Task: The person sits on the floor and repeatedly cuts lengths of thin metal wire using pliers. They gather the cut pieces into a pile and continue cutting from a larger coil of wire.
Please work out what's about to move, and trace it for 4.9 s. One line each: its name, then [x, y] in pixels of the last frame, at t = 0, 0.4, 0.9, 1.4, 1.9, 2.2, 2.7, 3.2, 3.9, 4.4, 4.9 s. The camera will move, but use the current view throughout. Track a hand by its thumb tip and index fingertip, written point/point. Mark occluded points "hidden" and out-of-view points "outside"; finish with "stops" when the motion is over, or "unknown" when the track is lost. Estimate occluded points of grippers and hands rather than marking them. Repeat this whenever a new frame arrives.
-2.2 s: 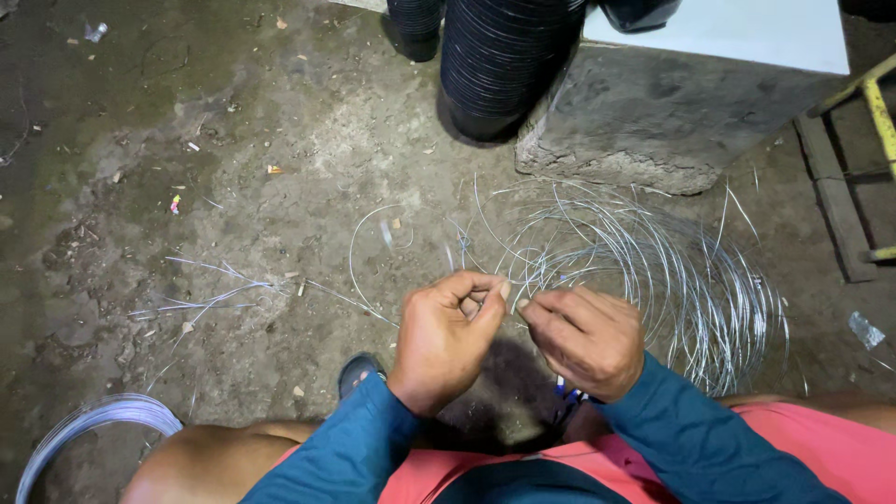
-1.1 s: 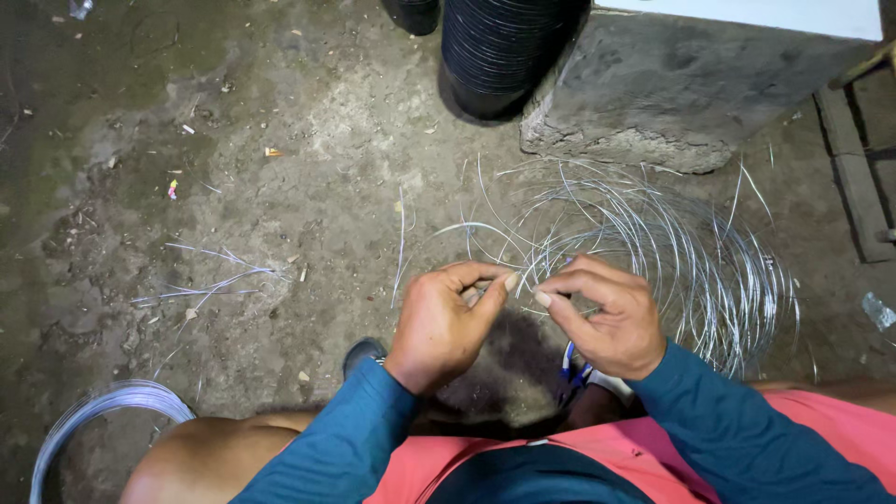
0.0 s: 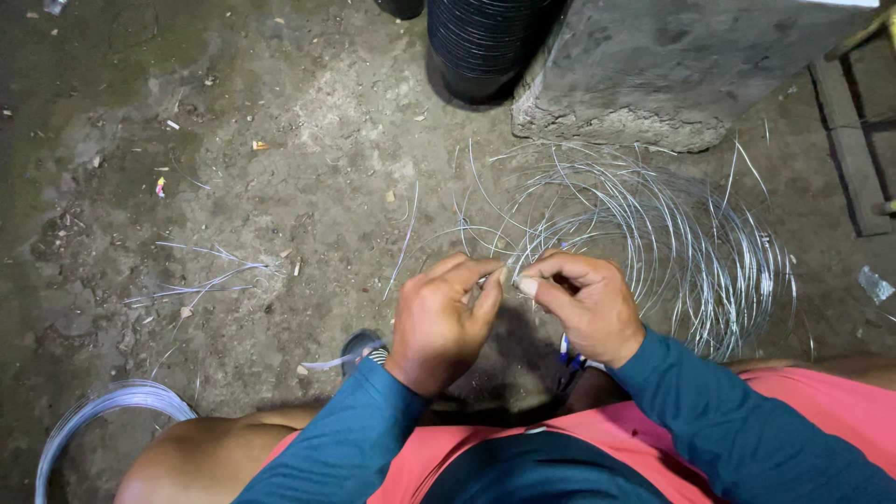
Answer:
twisted bunch of thin wire strands: [510, 277] [520, 292] [527, 302] [506, 274] [506, 278] [520, 292] [521, 297] [527, 294] [525, 319] [531, 303] [533, 308]
left hand: [498, 282]/[500, 266] [512, 308]/[510, 299] [512, 313]/[517, 300] [494, 277]/[496, 265] [497, 289]/[499, 276] [508, 307]/[507, 297] [513, 316]/[512, 304] [510, 313]/[519, 290] [518, 324]/[525, 323] [518, 324]/[513, 313] [522, 311]/[520, 316]
right hand: [528, 288]/[523, 285] [533, 287]/[534, 279] [536, 295]/[533, 304] [524, 277]/[519, 281] [517, 283]/[518, 274] [533, 292]/[536, 284] [541, 283]/[527, 283] [542, 302]/[538, 287] [542, 323]/[537, 310] [548, 307]/[543, 294] [545, 315]/[541, 302]

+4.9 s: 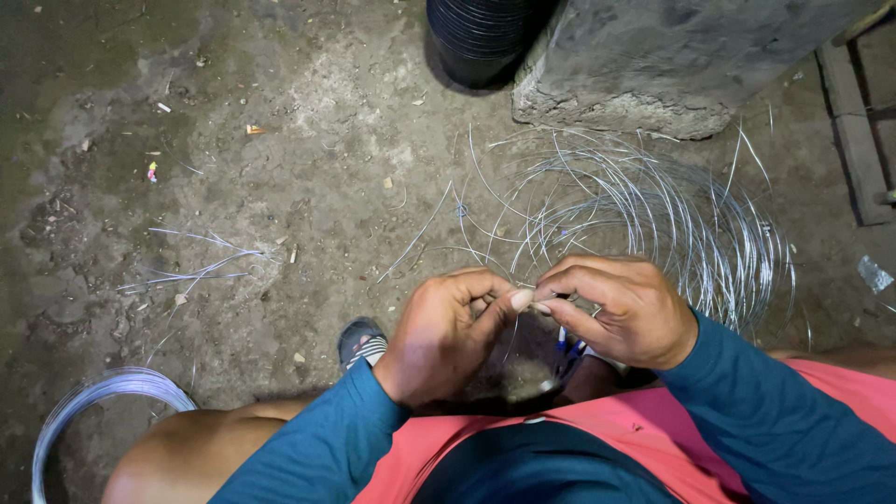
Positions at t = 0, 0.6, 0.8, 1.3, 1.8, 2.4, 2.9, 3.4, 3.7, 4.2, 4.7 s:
blue and cream handled pliers: [567, 351] [567, 351] [567, 351] [567, 351] [567, 351] [567, 351] [567, 351] [567, 351] [543, 342] [356, 241] hidden
twisted bunch of thin wire strands: [532, 298] [531, 291] [536, 289] [536, 289] [510, 257] [402, 247] [318, 240] [324, 300] [332, 306] [348, 298] [367, 302]
left hand: [521, 301]/[519, 307] [518, 294]/[513, 306] [518, 308]/[522, 290] [521, 314]/[519, 307] [499, 252]/[511, 236] [329, 164]/[348, 158] [283, 163]/[301, 166] [324, 186]/[341, 193] [344, 195]/[363, 203] [374, 212]/[392, 214] [387, 208]/[405, 209]
right hand: [544, 306]/[541, 293] [548, 305]/[545, 292] [553, 294]/[549, 281] [551, 298]/[551, 285] [543, 280]/[544, 267] [507, 374]/[507, 368] [550, 284]/[547, 260] [557, 342]/[556, 337] [552, 341]/[549, 334] [527, 323]/[516, 324] [538, 300]/[525, 322]

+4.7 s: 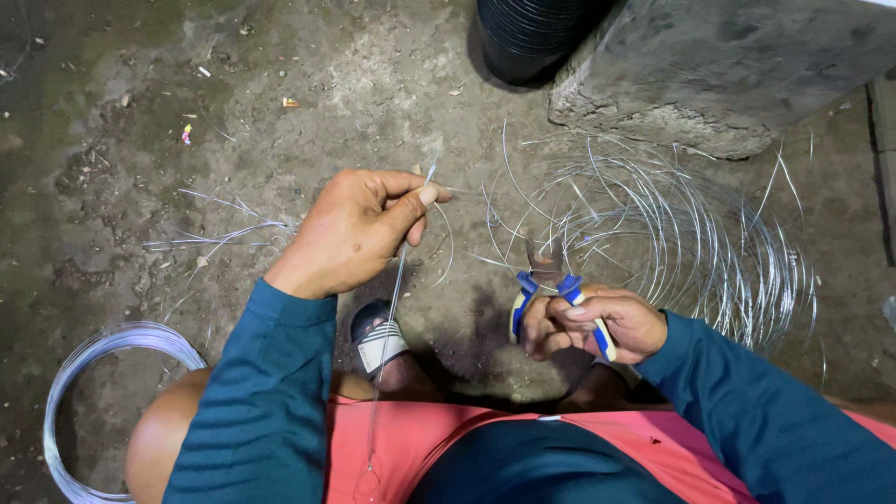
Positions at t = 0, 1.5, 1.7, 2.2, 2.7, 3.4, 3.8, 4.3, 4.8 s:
twisted bunch of thin wire strands: [396, 294] [454, 310] [454, 314] [449, 311] [450, 327] [454, 337] [458, 339] [466, 192] [551, 234]
left hand: [427, 200]/[444, 203] [497, 251]/[491, 259] [502, 252]/[496, 259] [496, 254]/[490, 262] [502, 264]/[494, 274] [506, 276]/[501, 287] [512, 281]/[503, 290] [477, 192]/[487, 199] [488, 191]/[473, 173]
right hand: [567, 310]/[551, 331] [521, 503]/[519, 494] outside/[514, 497] [548, 361]/[545, 347] [552, 306]/[565, 293] [541, 303]/[557, 299] [544, 300]/[562, 291] [527, 313]/[528, 283] [538, 273]/[543, 251]

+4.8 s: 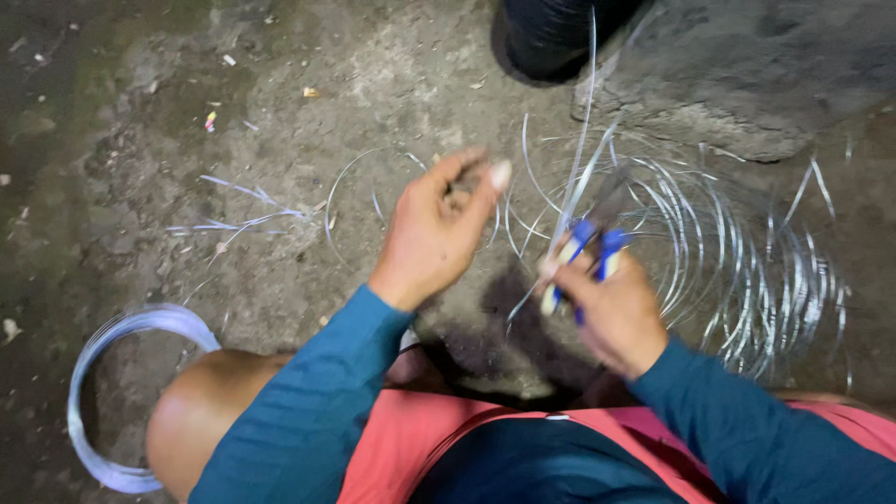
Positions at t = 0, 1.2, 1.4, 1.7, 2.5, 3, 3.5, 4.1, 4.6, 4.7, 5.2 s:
blue and cream handled pliers: [591, 245] [609, 253] [586, 278] [572, 275] [570, 276] [572, 281] [577, 284] [573, 272] stops
twisted bunch of thin wire strands: [563, 231] [560, 199] [563, 199] [568, 205] [571, 194] [573, 205] [593, 211] [578, 177] stops
left hand: [501, 187]/[486, 169] [523, 239]/[524, 226] [524, 238]/[521, 226] [523, 246]/[524, 233] [526, 245]/[536, 244] [522, 248]/[540, 258] [523, 248]/[543, 264] [533, 246]/[528, 228] [527, 253]/[524, 223] [527, 255]/[524, 227] [527, 254]/[527, 232]
right hand: [549, 269]/[554, 248] [594, 279]/[602, 268] [575, 304]/[592, 312] [566, 304]/[572, 289] [561, 306]/[571, 292] [563, 307]/[582, 301] [567, 305]/[578, 296] [561, 292]/[576, 286] [557, 300]/[574, 290] [554, 302]/[566, 289] [555, 302]/[576, 296]

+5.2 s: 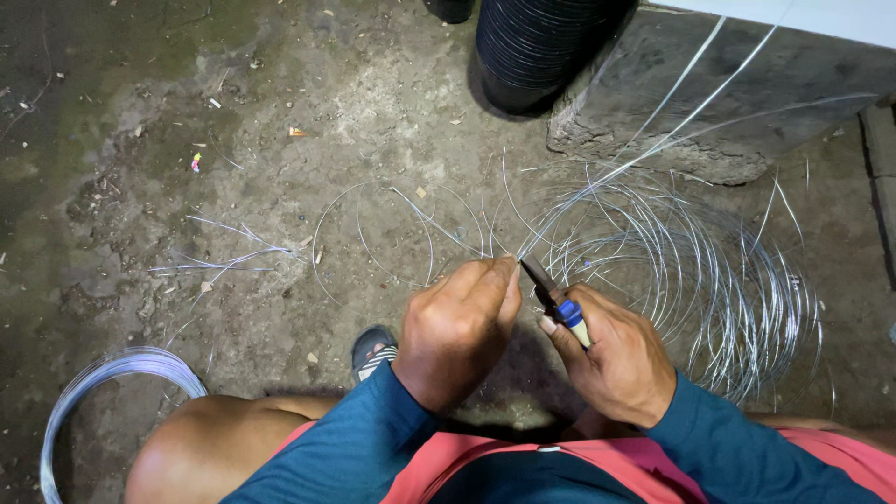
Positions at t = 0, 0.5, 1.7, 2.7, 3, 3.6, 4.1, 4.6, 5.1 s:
blue and cream handled pliers: [557, 302] [559, 300] [626, 268] [539, 294] [513, 358] [515, 349] [539, 396] [529, 376] [520, 374]
twisted bunch of thin wire strands: [560, 210] [563, 206] [590, 215] [427, 205] [261, 185] [232, 247] stops
bunch of curved thin wire strands: [420, 214] [420, 214] [420, 214] [420, 214] [420, 214] [420, 214] [420, 214] [420, 214] [393, 225]
left hand: [513, 282]/[512, 261] [515, 276]/[512, 264] [524, 285]/[537, 275] [430, 253]/[438, 247] [299, 227]/[303, 224] [370, 220]/[362, 195] [381, 195]/[384, 191] [382, 206]/[399, 186] [369, 206]/[366, 207]
right hand: [543, 327]/[563, 320] [544, 322]/[564, 319] [582, 294]/[584, 298] [532, 314]/[546, 326] [520, 371]/[532, 365] [534, 371]/[534, 339] [558, 380]/[545, 356] [550, 393]/[545, 362] [547, 392]/[541, 368]

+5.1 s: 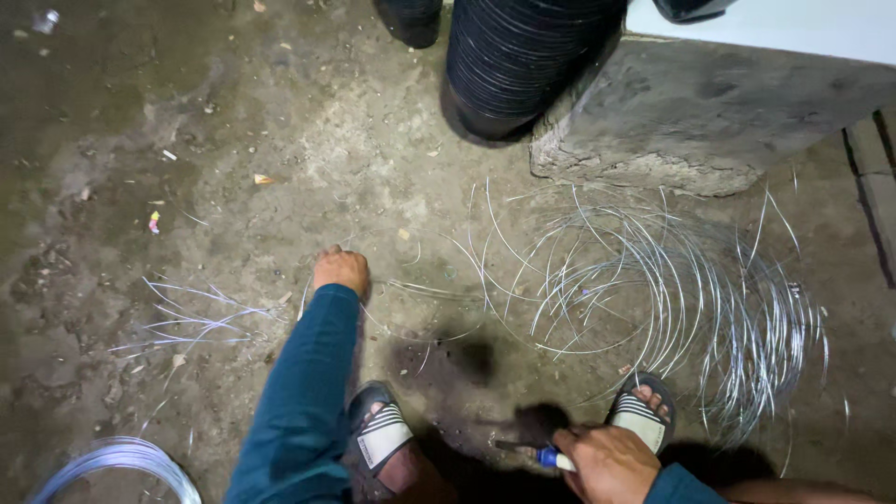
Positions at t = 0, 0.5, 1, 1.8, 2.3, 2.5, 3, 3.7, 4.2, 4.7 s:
blue and cream handled pliers: [540, 454] [597, 336] [651, 321] [588, 424] [568, 430] [571, 441] [572, 434] [573, 437] [575, 424] [599, 491]
bunch of curved thin wire strands: [385, 284] [477, 310] [592, 398] [546, 391] [535, 389] [534, 397] [531, 389] [540, 387] [548, 378] [574, 431]
left hand: [357, 267]/[353, 267] [453, 301]/[446, 290] [573, 454]/[543, 402] [511, 411]/[519, 395] [507, 418]/[514, 405] [508, 416]/[515, 403] [511, 414]/[516, 406] [509, 410]/[526, 408] [523, 432]/[533, 412] [533, 451]/[536, 430]
right hand: [573, 473]/[563, 444] [557, 372]/[564, 362] [584, 350]/[592, 322] [580, 453]/[585, 439] [567, 469]/[564, 440] [569, 477]/[567, 441] [571, 467]/[574, 436] [570, 470]/[586, 461] [580, 467]/[570, 464] outside

